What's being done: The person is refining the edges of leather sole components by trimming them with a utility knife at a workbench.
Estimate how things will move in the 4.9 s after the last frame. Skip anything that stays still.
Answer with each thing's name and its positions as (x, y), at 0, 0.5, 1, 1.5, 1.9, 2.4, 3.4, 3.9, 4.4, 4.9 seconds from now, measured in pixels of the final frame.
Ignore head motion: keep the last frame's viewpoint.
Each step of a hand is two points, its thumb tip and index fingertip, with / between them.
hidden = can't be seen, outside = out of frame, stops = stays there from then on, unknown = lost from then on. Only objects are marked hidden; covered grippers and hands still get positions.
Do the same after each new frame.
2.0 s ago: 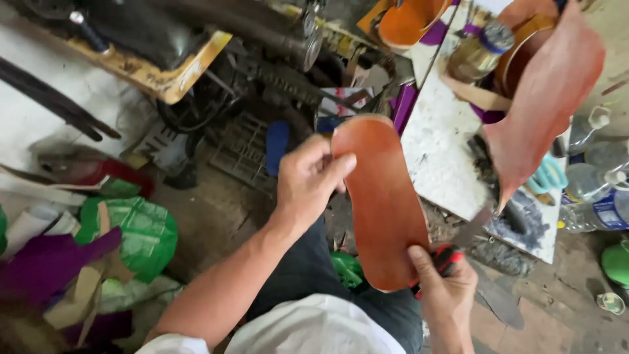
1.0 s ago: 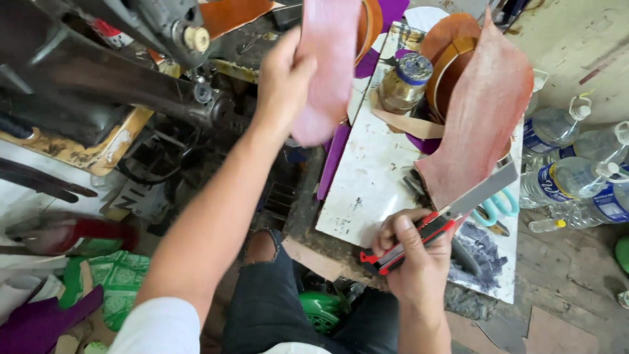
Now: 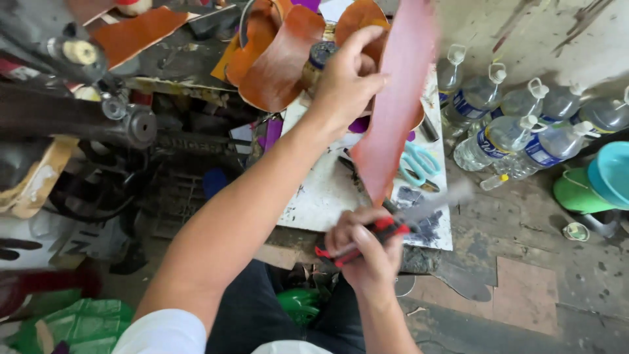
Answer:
brown leather piece with pointed corners: (398, 98) (289, 238) (263, 256) (265, 265) (254, 280) (245, 272) (232, 262) (233, 272) (234, 282) (248, 265)
red and black utility knife: (388, 228) (384, 259) (348, 254) (357, 248) (324, 253) (343, 256) (317, 283) (332, 298) (332, 301) (333, 293)
left hand: (389, 78)/(383, 29) (259, 248)/(270, 217) (241, 262)/(251, 231) (234, 271)/(250, 237) (245, 256)/(258, 226) (216, 262)/(229, 226) (277, 286)/(285, 266) (289, 281)/(290, 257) (287, 293)/(282, 270) (262, 295)/(261, 275)
right hand: (355, 231)/(355, 224) (350, 255)/(350, 246) (313, 255)/(316, 250) (322, 247)/(323, 243) (293, 267)/(299, 250) (311, 258)/(312, 249) (290, 282)/(290, 287) (310, 294)/(306, 303) (325, 308)/(320, 298) (318, 291)/(314, 276)

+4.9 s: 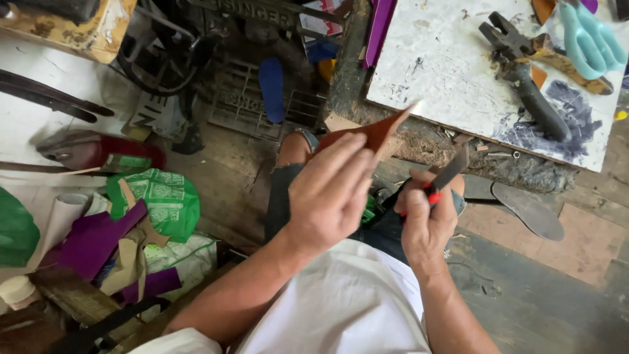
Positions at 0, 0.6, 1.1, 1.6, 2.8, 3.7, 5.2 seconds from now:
brown leather piece with pointed corners: (359, 140) (330, 159) (332, 157) (332, 156) (333, 155) (301, 165) (303, 139)
red and black utility knife: (431, 193) (399, 204) (398, 203) (398, 184) (400, 189) (401, 177) (391, 176)
left hand: (372, 175)/(375, 152) (389, 184)/(386, 158) (383, 183)/(386, 159) (383, 182)/(388, 159) (383, 181)/(387, 158) (366, 189)/(376, 164) (368, 170)/(374, 148)
right hand: (415, 187)/(409, 172) (396, 214)/(390, 201) (394, 212)/(388, 204) (394, 190)/(389, 184) (396, 194)/(392, 186) (401, 182)/(391, 199) (393, 178)/(379, 202)

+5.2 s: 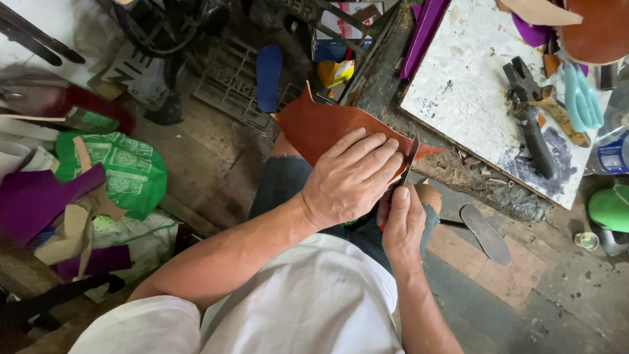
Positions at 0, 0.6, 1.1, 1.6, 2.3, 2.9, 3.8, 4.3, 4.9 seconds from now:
brown leather piece with pointed corners: (336, 133) (336, 130) (333, 125) (335, 125) (333, 117) (350, 107) stops
left hand: (396, 175)/(404, 155) (398, 176)/(402, 159) (388, 179)/(395, 162) (388, 180)/(396, 163) (378, 182)/(392, 171) (391, 164)/(405, 150) (390, 161)/(400, 152) stops
right hand: (404, 188)/(383, 207) (408, 181)/(386, 203) (405, 188)/(383, 209) (408, 186)/(388, 208) (405, 185)/(382, 211) (404, 194)/(376, 199) (403, 182)/(375, 188) (405, 189)/(377, 199) (403, 185)/(381, 191)

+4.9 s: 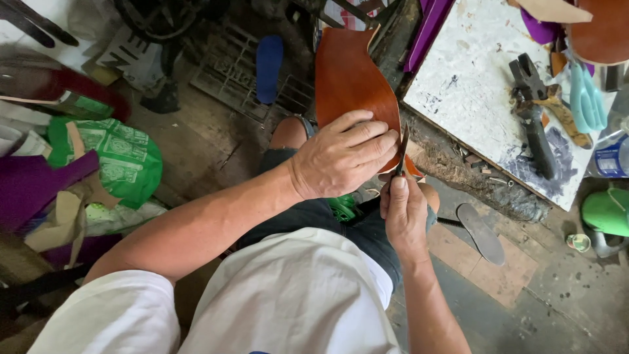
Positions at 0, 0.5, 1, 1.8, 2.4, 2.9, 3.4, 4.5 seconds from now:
brown leather piece with pointed corners: (352, 94) (350, 92) (353, 91) (366, 87) (368, 85) (371, 87) (368, 87) (372, 90)
red and black utility knife: (399, 172) (399, 173) (399, 169) (391, 170) (390, 181) (393, 187) (419, 203) (404, 194)
left hand: (390, 156)/(397, 148) (386, 152)/(393, 148) (389, 161)/(395, 151) (386, 164)/(397, 151) (386, 166)/(398, 149) (385, 167)/(398, 150) (390, 169)/(401, 155) (374, 175)/(403, 161)
right hand: (400, 181)/(378, 186) (402, 183)/(378, 189) (398, 175)/(376, 190) (398, 174)/(370, 199) (398, 187)/(368, 191) (392, 194)/(382, 202) (425, 212)/(396, 207) (396, 192)/(394, 192)

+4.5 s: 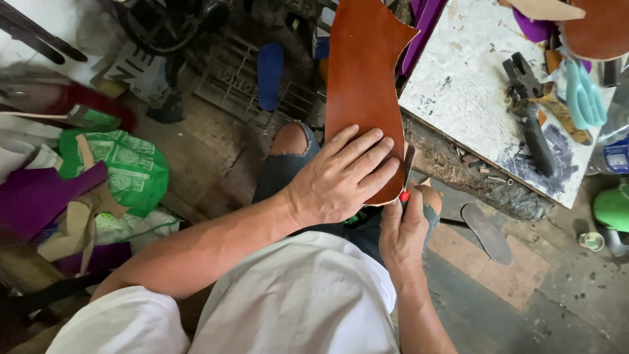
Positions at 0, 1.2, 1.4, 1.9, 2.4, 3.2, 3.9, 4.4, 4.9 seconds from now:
brown leather piece with pointed corners: (366, 93) (365, 92) (363, 91) (365, 91) (365, 89) (363, 79) (369, 90) stops
red and black utility knife: (404, 195) (406, 194) (406, 194) (407, 180) (408, 182) (407, 182) (402, 195) (405, 186) (404, 189)
left hand: (371, 176)/(399, 161) (379, 184)/(399, 164) (381, 185)/(397, 162) (381, 189)/(397, 163) (386, 191)/(399, 162) (391, 178)/(390, 144) (389, 189)/(390, 156) (391, 186)/(391, 156) (386, 184)/(390, 157)
right hand: (395, 193)/(394, 193) (392, 195)/(399, 195) (394, 196)/(399, 197) (396, 185)/(399, 181) (396, 186)/(401, 178) (396, 187)/(393, 190) (395, 199)/(393, 208) (397, 193)/(399, 197) (397, 194)/(399, 202)

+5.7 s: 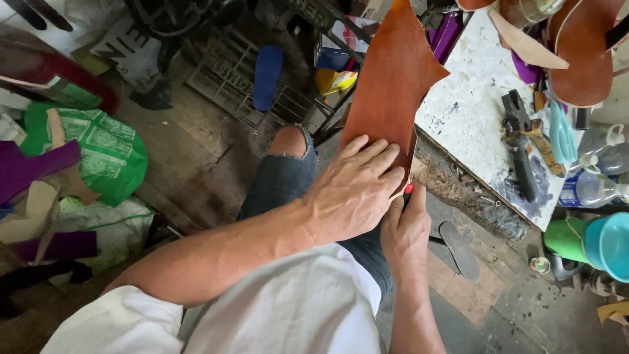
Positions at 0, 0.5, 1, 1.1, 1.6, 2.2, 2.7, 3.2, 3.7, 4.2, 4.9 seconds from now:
brown leather piece with pointed corners: (389, 98) (396, 107) (395, 106) (396, 105) (396, 102) (396, 97) (400, 98) (401, 113) (399, 114) (403, 110) (404, 111)
red and black utility knife: (408, 188) (405, 200) (404, 202) (404, 198) (401, 203) (408, 185) (404, 184) (405, 196) (406, 175) (410, 166) (410, 166)
left hand: (397, 190)/(398, 172) (398, 202)/(390, 193) (389, 201)/(386, 192) (393, 199)/(386, 192) (397, 198)/(394, 190) (399, 181)/(399, 184) (386, 172)/(387, 166) (394, 182)/(398, 168) (395, 183)/(397, 168) (396, 183)/(395, 177) (400, 183)/(395, 181)
right hand: (401, 195)/(400, 197) (398, 205)/(398, 213) (396, 205)/(397, 213) (396, 201)/(397, 210) (395, 204)/(396, 209) (397, 188)/(403, 180) (391, 192)/(393, 187) (392, 199)/(396, 194) (385, 201)/(400, 182) (387, 194)/(399, 183) (385, 189)/(399, 171)

